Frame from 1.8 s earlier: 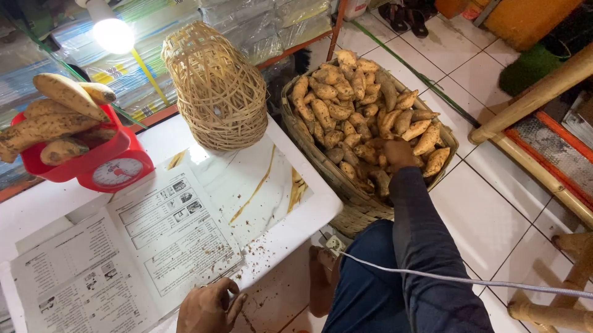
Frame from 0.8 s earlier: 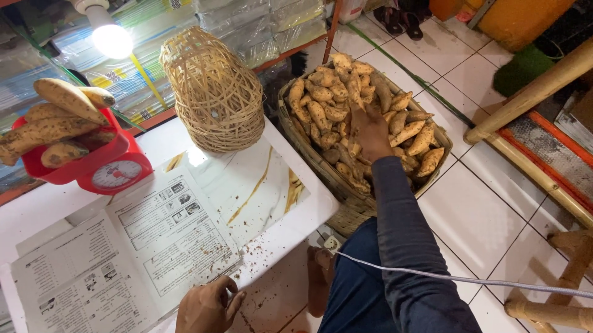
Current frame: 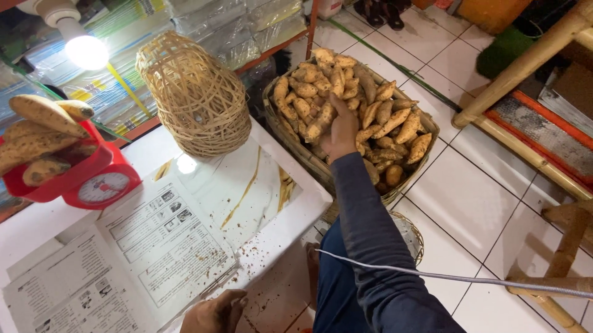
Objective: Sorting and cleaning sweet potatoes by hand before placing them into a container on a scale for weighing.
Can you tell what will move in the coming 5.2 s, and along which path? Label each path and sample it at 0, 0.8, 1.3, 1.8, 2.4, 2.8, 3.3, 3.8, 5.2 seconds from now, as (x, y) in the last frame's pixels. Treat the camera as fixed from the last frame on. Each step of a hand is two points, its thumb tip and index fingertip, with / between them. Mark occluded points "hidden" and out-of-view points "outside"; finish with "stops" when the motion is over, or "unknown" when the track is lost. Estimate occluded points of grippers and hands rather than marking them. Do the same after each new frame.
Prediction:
long tapered sweet potato: (321, 121) (324, 106) (281, 135) (223, 175) (183, 230) (194, 243) (190, 263) (188, 269) (175, 257)
left hand: (247, 300)/(247, 297) (262, 311)/(261, 294) (244, 293)/(246, 289) (213, 257)/(219, 241) (202, 254)/(205, 248) (192, 250)/(210, 260) (184, 278)/(214, 279) (190, 278)/(197, 293) (192, 274)/(186, 265)
right hand: (337, 96)/(330, 92) (333, 88)/(317, 94) (294, 107)/(285, 108) (223, 134)/(198, 140) (157, 207)/(164, 217) (159, 228)/(162, 223) (174, 205)/(180, 246) (154, 227)/(178, 248) (153, 241)/(168, 251)

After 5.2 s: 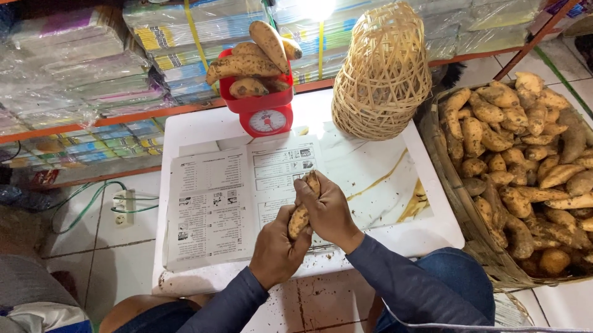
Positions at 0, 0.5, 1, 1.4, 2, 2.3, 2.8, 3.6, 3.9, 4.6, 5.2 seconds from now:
long tapered sweet potato: (304, 205) (316, 222) (303, 225) (312, 243) (309, 219) (305, 220) (311, 217) (314, 222) (308, 213) (305, 204) (307, 208)
left hand: (310, 228)/(305, 217) (312, 242)/(324, 219) (282, 218)/(305, 242) (298, 219)/(328, 248) (298, 221)/(310, 248) (290, 218)/(320, 237) (300, 216)/(308, 240) (306, 221)/(312, 242) (299, 213)/(311, 234) (307, 226)/(309, 197) (301, 224)/(311, 233)
right hand: (297, 182)/(302, 197) (327, 167)/(314, 211) (290, 201)/(291, 204) (334, 170)/(319, 221) (304, 188)/(302, 207) (314, 190)/(291, 190) (313, 173)/(297, 187) (310, 171)/(308, 202) (304, 189)/(297, 182) (299, 198)/(295, 190) (306, 206)/(291, 181)

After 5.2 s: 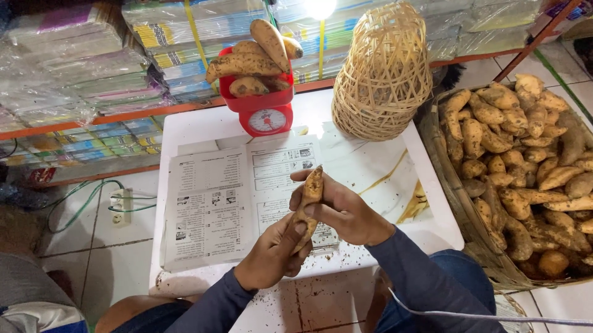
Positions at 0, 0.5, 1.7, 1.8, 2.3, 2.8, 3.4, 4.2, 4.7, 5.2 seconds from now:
long tapered sweet potato: (308, 207) (305, 207) (305, 194) (309, 202) (309, 206) (304, 216) (299, 200) (299, 215) (294, 213) (287, 217)
left hand: (301, 224)/(311, 233) (311, 226)/(317, 225) (303, 231)/(307, 240) (310, 238)/(316, 245) (303, 235)/(304, 253) (287, 224)/(318, 254) (298, 222)/(305, 203) (301, 239)/(310, 206) (295, 224)/(307, 203) (285, 225)/(304, 207)
right hand: (306, 205)/(291, 180) (285, 196)/(303, 212) (295, 193)/(296, 169) (305, 186)/(301, 185) (307, 185)/(303, 174) (308, 183)/(302, 190) (308, 209)/(290, 171) (307, 200)/(284, 198) (298, 199)/(279, 191) (288, 229)/(271, 202)

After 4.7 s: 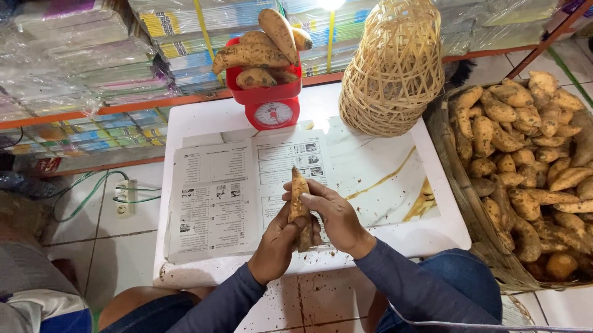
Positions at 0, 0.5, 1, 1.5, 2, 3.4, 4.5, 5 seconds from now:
left hand: (300, 219)/(312, 198) (291, 219)/(310, 202) (285, 207)/(311, 235) (289, 210)/(306, 189) (290, 207)/(299, 222) (283, 202)/(309, 239) (287, 207)/(307, 229) (288, 207)/(312, 235)
right hand: (304, 193)/(285, 185) (294, 224)/(277, 196) (300, 225)/(276, 203) (301, 209)/(280, 197) (302, 199)/(285, 190) (301, 215)/(277, 204) (307, 199)/(281, 201) (315, 182)/(283, 205)

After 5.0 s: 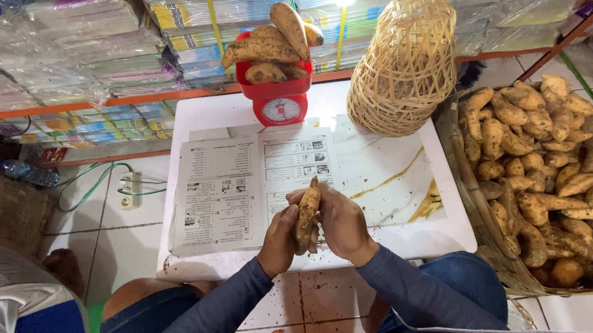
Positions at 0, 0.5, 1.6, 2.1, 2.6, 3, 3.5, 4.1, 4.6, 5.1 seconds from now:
long tapered sweet potato: (307, 215) (306, 211) (305, 210) (304, 209) (307, 192) (291, 190) (295, 199) (322, 196) (317, 200) (315, 200)
left hand: (295, 205)/(318, 233) (292, 201)/(322, 198) (292, 197)/(319, 211) (291, 195)/(319, 200) (310, 208)/(301, 183) (299, 204)/(261, 159) (290, 193)/(306, 190) (305, 233)/(329, 218) (305, 225)/(320, 226) (306, 225)/(322, 220)
right hand: (324, 180)/(290, 202) (296, 198)/(300, 203) (311, 202)/(307, 199) (310, 204)/(293, 194) (334, 180)/(317, 173) (328, 189)/(334, 181) (326, 182)/(320, 171) (328, 174)/(314, 156) (319, 182)/(309, 161) (315, 183)/(306, 164)

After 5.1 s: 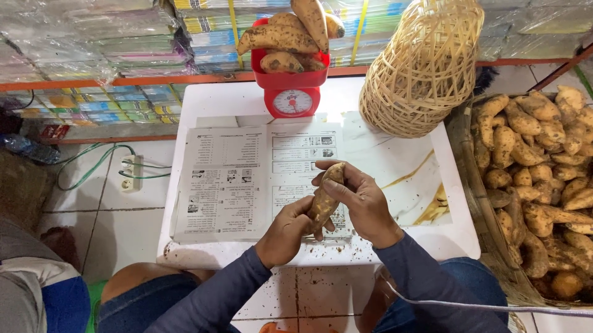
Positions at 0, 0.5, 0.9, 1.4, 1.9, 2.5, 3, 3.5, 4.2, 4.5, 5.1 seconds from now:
long tapered sweet potato: (325, 198) (323, 202) (318, 209) (316, 212) (315, 215) (330, 205) stops
left hand: (314, 223)/(330, 218) (315, 216)/(331, 213) (315, 212)/(324, 225) (313, 214)/(321, 229) (315, 212)/(329, 225) (316, 236)/(344, 210) (317, 211)/(334, 206) (318, 236)/(345, 210) (311, 220)/(336, 213) (313, 228)/(336, 218) (317, 227)/(336, 223)
right hand: (327, 181)/(318, 160) (326, 179)/(315, 166) (318, 184)/(303, 175) (315, 187)/(304, 179) (315, 191)/(302, 185) (342, 167)/(320, 161) (340, 165)/(326, 160) (333, 173)/(329, 155) (336, 172)/(330, 154) (334, 175)/(326, 156) (331, 178)/(323, 159)

